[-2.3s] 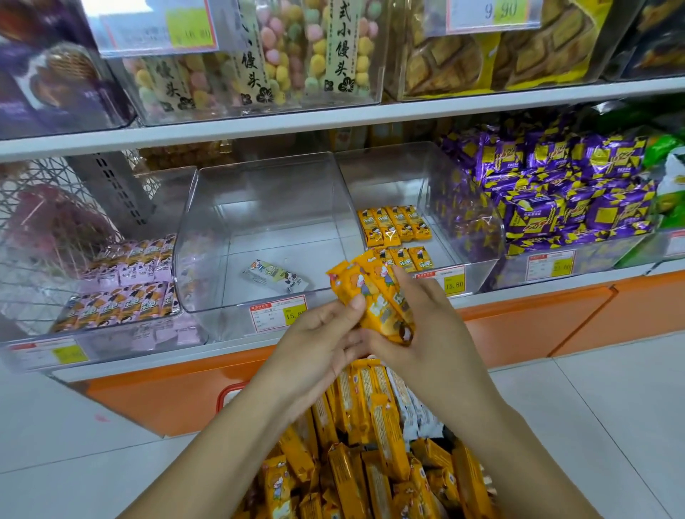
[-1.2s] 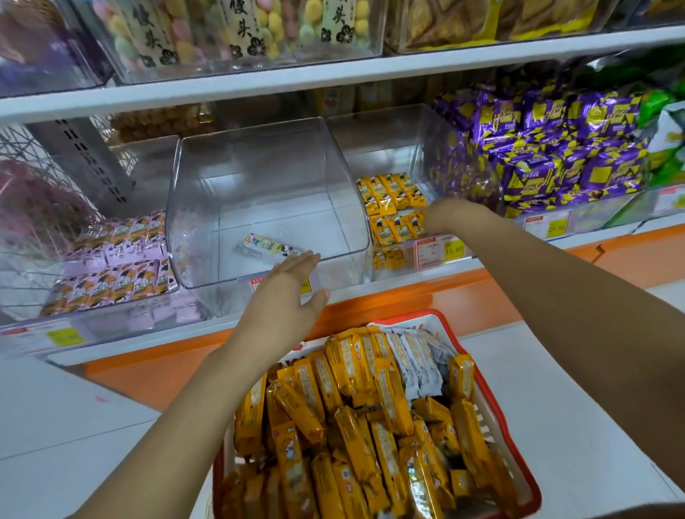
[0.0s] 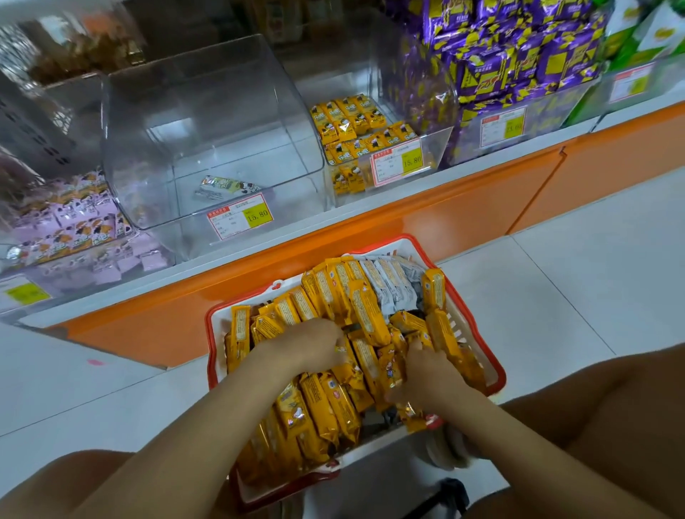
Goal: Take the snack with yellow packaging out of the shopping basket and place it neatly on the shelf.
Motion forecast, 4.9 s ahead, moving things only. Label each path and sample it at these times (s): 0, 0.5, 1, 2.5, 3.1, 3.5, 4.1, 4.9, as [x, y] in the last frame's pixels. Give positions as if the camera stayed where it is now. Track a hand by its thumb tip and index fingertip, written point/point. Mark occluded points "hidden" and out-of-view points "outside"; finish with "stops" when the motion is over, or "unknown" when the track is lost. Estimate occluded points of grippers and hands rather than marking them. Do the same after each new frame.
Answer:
bunch of yellow snack packs: [392, 372] [416, 350] [380, 298] [367, 65] [364, 81] [375, 51] [371, 63] [369, 86]
left hand: [348, 355]/[344, 338] [381, 312]/[379, 317] [361, 282]/[362, 273] [258, 201]/[256, 184] [263, 202]/[261, 179] [330, 91]/[335, 71] [364, 120]/[364, 109] [353, 112]/[348, 115]
right hand: [383, 396]/[411, 345] [408, 353]/[392, 345] [386, 295]/[363, 286] [382, 80]/[377, 57] [391, 87]/[380, 78] [398, 59]/[386, 53] [384, 74]/[374, 57] [385, 94]/[372, 82]

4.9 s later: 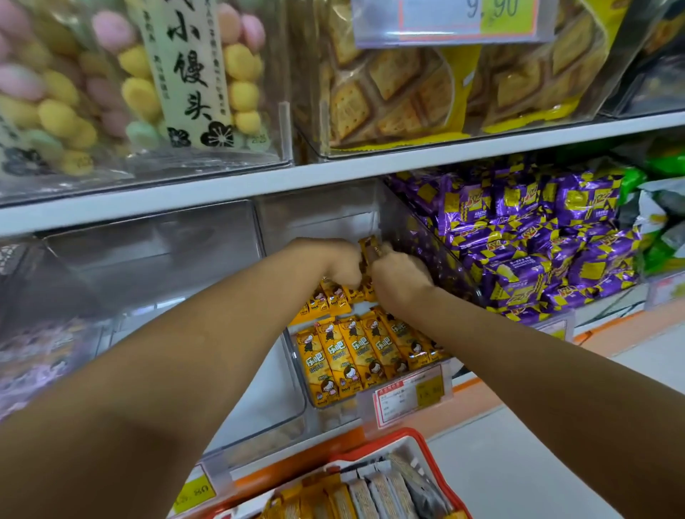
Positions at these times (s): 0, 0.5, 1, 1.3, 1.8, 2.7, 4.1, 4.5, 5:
bunch of yellow snack packs: [370, 255] [368, 257] [375, 257] [382, 264] stops
bunch of yellow snack packs: hidden hidden hidden hidden outside outside outside [251, 433] [336, 266]
left hand: [350, 281]/[344, 282] [358, 300]/[348, 270] [343, 316]/[330, 280] [363, 301]/[342, 289] outside outside outside [200, 448]/[208, 438] [180, 464]/[192, 452]
right hand: [389, 267]/[374, 249] [377, 263]/[362, 240] [403, 272]/[384, 255] [407, 289]/[403, 278] outside outside outside [275, 472]/[271, 377] [327, 267]/[364, 232]

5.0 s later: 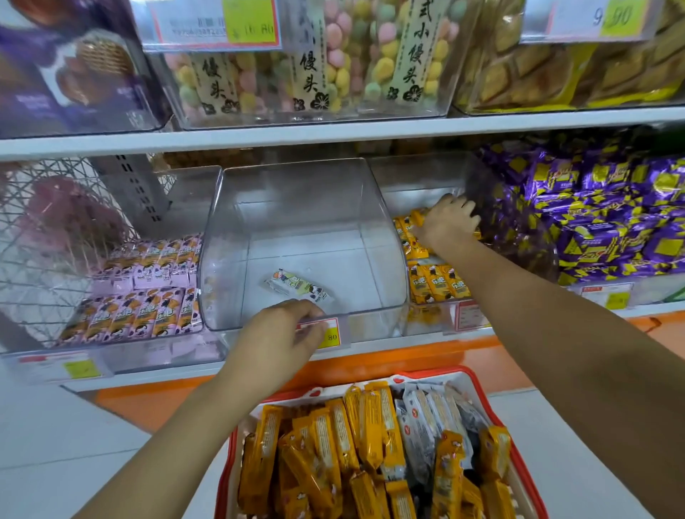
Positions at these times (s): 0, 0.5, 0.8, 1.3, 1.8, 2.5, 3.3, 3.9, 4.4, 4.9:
bunch of yellow snack packs: [423, 222] [427, 217] [449, 222] stops
bunch of yellow snack packs: hidden hidden outside outside outside [379, 491] [398, 411] [430, 208] [396, 221] [404, 226]
left hand: [322, 317]/[326, 315] [336, 341]/[328, 313] [347, 378]/[319, 395] unknown
right hand: [416, 222]/[451, 196] [419, 225]/[453, 202] [424, 271]/[442, 301] outside/[347, 498] outside/[316, 515] [398, 509]/[397, 496] [410, 464]/[415, 409] [416, 226]/[456, 217] [403, 225]/[408, 206] [421, 228]/[416, 225]

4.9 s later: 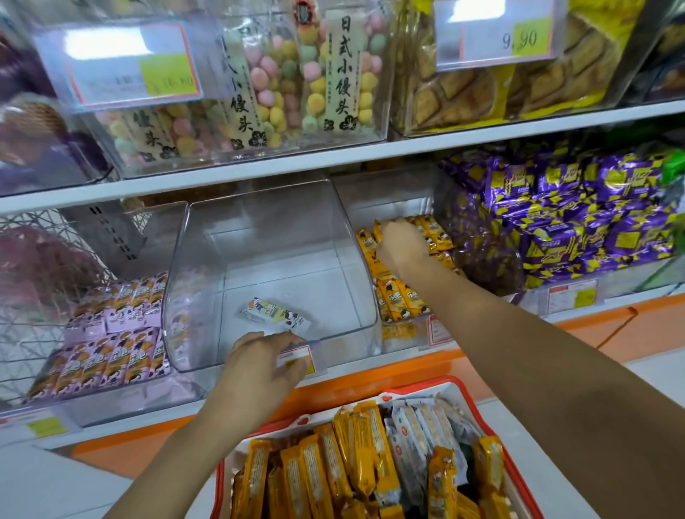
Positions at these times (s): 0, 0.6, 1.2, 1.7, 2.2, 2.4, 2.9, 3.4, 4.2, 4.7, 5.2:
bunch of yellow snack packs: [375, 242] [372, 239] [383, 236] [380, 239] [393, 245] stops
bunch of yellow snack packs: [441, 483] [441, 483] [441, 483] [441, 483] [441, 483] [442, 496] [449, 489] [428, 498] [404, 339] [370, 229] [358, 232]
left hand: [309, 345]/[311, 326] [307, 344]/[310, 323] [310, 343]/[310, 326] [303, 353]/[306, 333] [355, 466]/[353, 462] outside/[379, 499] outside/[351, 483] outside [381, 370]/[402, 347] [300, 348]/[308, 339] [310, 345]/[322, 338]
right hand: [391, 243]/[387, 240] [381, 246]/[385, 235] [360, 281]/[353, 244] [373, 273]/[369, 237] [463, 370]/[470, 379] [445, 498]/[461, 477] [451, 507]/[454, 493] [447, 504]/[441, 491] [398, 380]/[430, 299] [368, 246]/[370, 228] [365, 249]/[362, 226]

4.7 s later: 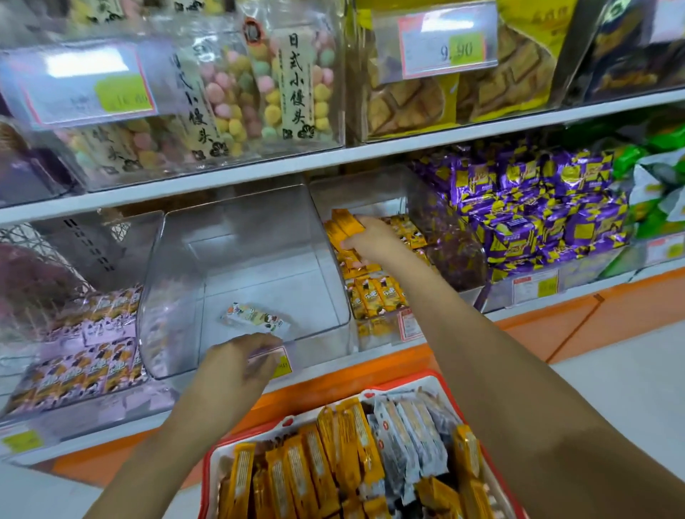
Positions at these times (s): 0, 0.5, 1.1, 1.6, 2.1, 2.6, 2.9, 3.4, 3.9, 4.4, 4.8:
bunch of yellow snack packs: [345, 230] [334, 234] [332, 232] [349, 248] stops
bunch of yellow snack packs: hidden hidden hidden outside outside outside outside outside outside [356, 455] [346, 386]
left hand: [276, 349]/[284, 341] [286, 346]/[297, 339] [286, 348]/[298, 339] [319, 387]/[308, 418] outside outside outside outside [341, 467]/[348, 466] [333, 400]/[337, 408] [312, 348]/[331, 355]
right hand: [342, 247]/[345, 229] [342, 250]/[338, 228] [345, 263]/[328, 224] [364, 295]/[381, 304] outside/[372, 506] outside/[377, 506] outside/[373, 502] outside [397, 509]/outside [377, 403]/[348, 419] [352, 432]/[357, 333]

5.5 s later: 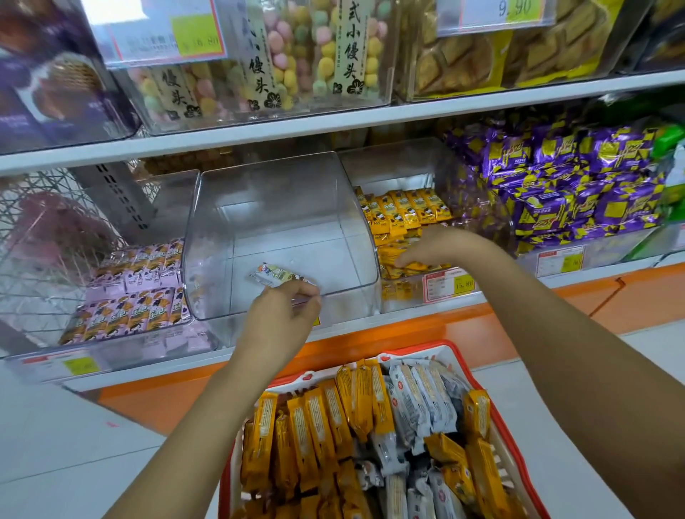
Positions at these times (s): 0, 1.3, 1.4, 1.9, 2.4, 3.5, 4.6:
bunch of yellow snack packs: [365, 398] [360, 391] [359, 388] [370, 428] [384, 440] [396, 281] [433, 252]
left hand: [314, 292]/[320, 291] [311, 447]/[300, 432] [309, 460]/[297, 459] [346, 417]/[327, 417] [370, 407]/[369, 402] [336, 284]/[340, 289] [384, 378]/[380, 390]
right hand: [397, 263]/[418, 256] [347, 420]/[382, 379] [344, 414]/[385, 375] [374, 436]/[362, 426] [402, 422]/[381, 408] [391, 305]/[406, 254] [477, 316]/[474, 321]

